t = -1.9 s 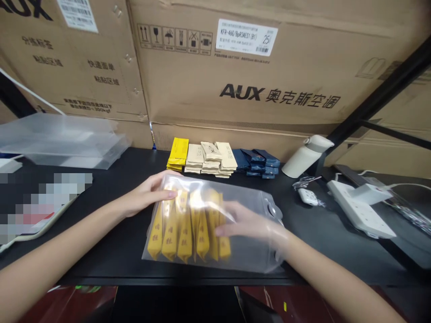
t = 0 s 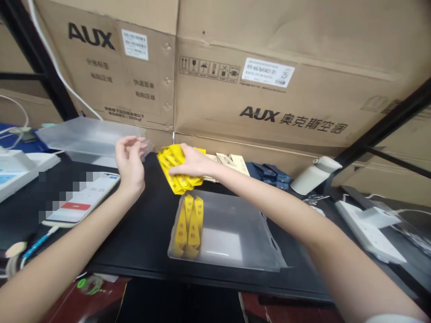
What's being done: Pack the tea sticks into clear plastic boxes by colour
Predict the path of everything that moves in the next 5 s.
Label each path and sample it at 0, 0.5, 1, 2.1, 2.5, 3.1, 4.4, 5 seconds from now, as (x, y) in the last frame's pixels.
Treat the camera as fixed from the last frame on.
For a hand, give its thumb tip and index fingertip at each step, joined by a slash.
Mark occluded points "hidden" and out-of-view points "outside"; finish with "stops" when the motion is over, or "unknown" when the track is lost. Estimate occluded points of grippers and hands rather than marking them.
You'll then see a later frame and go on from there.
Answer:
clear plastic box: (224, 231) (224, 231) (224, 231) (224, 231) (224, 231) (224, 231) (224, 231) (217, 218)
bunch of yellow tea packets: (178, 169) (166, 181) (166, 182) (166, 174) (174, 165) (180, 161) (185, 160) (185, 160)
bunch of yellow tea packets: (188, 226) (188, 226) (188, 226) (188, 226) (188, 226) (188, 226) (188, 226) (185, 216)
left hand: (139, 141)/(135, 139) (143, 147)/(134, 140) (157, 170)/(145, 166) (173, 193)/(166, 167) (174, 181)/(175, 158) (184, 175)/(180, 149) (187, 177)/(185, 172) (186, 201)/(189, 186)
right hand: (168, 172)/(175, 154) (140, 173)/(156, 166) (171, 189)/(176, 169) (259, 180)/(259, 174) (255, 184)/(254, 179) (254, 185)/(254, 180) (272, 210)/(275, 220) (257, 200)/(254, 201)

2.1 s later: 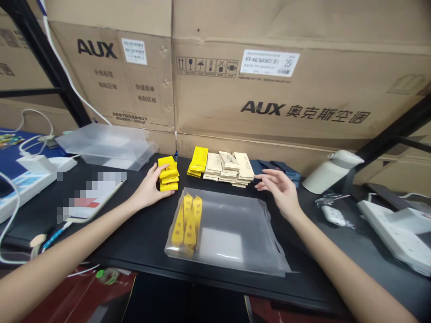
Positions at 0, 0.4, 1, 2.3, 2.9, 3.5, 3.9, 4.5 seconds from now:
clear plastic box: (224, 231) (224, 231) (224, 231) (224, 231) (217, 217) (213, 205) stops
bunch of yellow tea packets: (168, 174) (177, 165) (183, 161) stops
bunch of yellow tea packets: (187, 223) (187, 223) (187, 223) (187, 223) (185, 214) (183, 199) (184, 198) (185, 201)
left hand: (175, 192)/(169, 167) (176, 181)/(178, 158) (187, 174)/(183, 149) (187, 176)/(185, 172) (187, 200)/(190, 185) (187, 182)/(181, 178) (187, 180)/(183, 177) (190, 183)/(191, 176)
right hand: (263, 179)/(263, 172) (258, 183)/(258, 177) (258, 184)/(258, 178) (277, 210)/(281, 221) (260, 200)/(258, 201) (256, 189)/(256, 186) (255, 183)/(246, 200) (254, 189)/(238, 191)

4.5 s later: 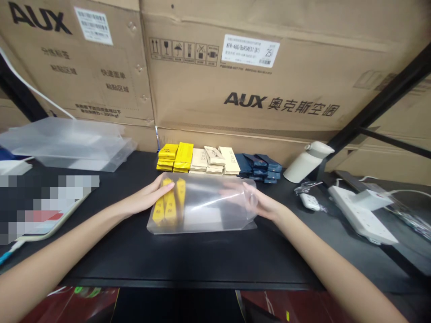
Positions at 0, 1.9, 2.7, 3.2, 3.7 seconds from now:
clear plastic box: (201, 205) (236, 249) (239, 240) (245, 238) (191, 179)
bunch of yellow tea packets: (169, 201) hidden (202, 227) (206, 226) (255, 184)
left hand: (174, 180)/(175, 173) (183, 231)/(194, 182) (191, 216)/(198, 179) (191, 212)/(194, 173) (152, 160)/(156, 147)

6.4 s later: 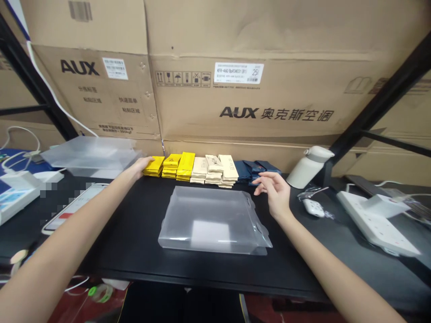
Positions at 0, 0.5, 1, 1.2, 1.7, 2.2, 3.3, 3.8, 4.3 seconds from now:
clear plastic box: (211, 220) (211, 220) (203, 218) (201, 218) (199, 219) (198, 217) (194, 218) (194, 218) (195, 215)
yellow tea packet: hidden hidden hidden hidden (160, 161) (159, 160) (158, 149) (207, 198) (254, 176)
left hand: (157, 160)/(160, 160) (157, 154)/(161, 160) (156, 165)/(158, 163) (159, 172)/(157, 160) (155, 168)/(155, 164) (154, 169)/(153, 165) (150, 159)/(146, 160) (191, 203)/(194, 183) (181, 206)/(185, 188)
right hand: (260, 177)/(260, 177) (259, 176)/(260, 178) (247, 209)/(247, 218) (246, 207)/(245, 217) (243, 207)/(241, 212) (242, 206)/(237, 205) (247, 195)/(248, 200) (224, 220)/(223, 187) (264, 175)/(257, 178)

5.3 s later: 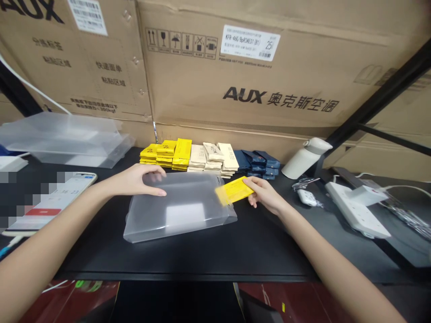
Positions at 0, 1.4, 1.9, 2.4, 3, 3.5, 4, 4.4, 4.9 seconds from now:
clear plastic box: (181, 206) (193, 209) (236, 242) (240, 249) (198, 201) stops
yellow tea packet: (234, 191) (213, 199) (182, 231) (178, 234) (154, 205) stops
yellow tea packet: (150, 150) (150, 150) (150, 150) (150, 150) (150, 150) (149, 150) (148, 130) (208, 198) (245, 183)
left hand: (164, 194)/(165, 180) (165, 196)/(170, 183) (200, 209)/(199, 194) (201, 218)/(203, 201) (168, 180)/(168, 173) (147, 161)/(147, 158) (142, 149)/(136, 150) (191, 211)/(185, 210) (174, 175)/(173, 174)
right hand: (240, 181)/(240, 184) (229, 206)/(223, 207) (210, 260)/(195, 232) (209, 258)/(187, 235) (248, 178)/(245, 179) (249, 177)/(247, 177) (245, 180)/(241, 181) (224, 209)/(231, 183) (249, 182)/(239, 170)

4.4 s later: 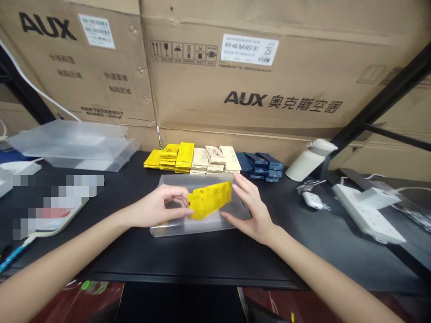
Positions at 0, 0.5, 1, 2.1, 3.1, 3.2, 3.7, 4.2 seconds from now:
clear plastic box: (199, 206) (199, 206) (187, 203) (196, 208) (206, 213) (214, 218) (230, 248) (230, 249)
yellow tea packet: (159, 205) (159, 205) (145, 205) (152, 205) (162, 213) (168, 219) (173, 233) (173, 234)
yellow tea packet: (209, 200) (247, 185) (254, 194) (231, 202) (220, 217) (218, 201) (188, 234) (185, 229)
left hand: (193, 213)/(187, 212) (177, 178)/(175, 176) (159, 190)/(167, 179) (169, 189)/(174, 180) (179, 194)/(181, 184) (185, 198)/(186, 187) (196, 207)/(196, 197) (198, 210)/(197, 198)
right hand: (226, 211)/(233, 185) (251, 185)/(241, 172) (253, 199)/(242, 191) (242, 201)/(232, 196) (231, 206)/(217, 203) (230, 196)/(217, 191) (214, 278)/(191, 235) (208, 260)/(188, 231)

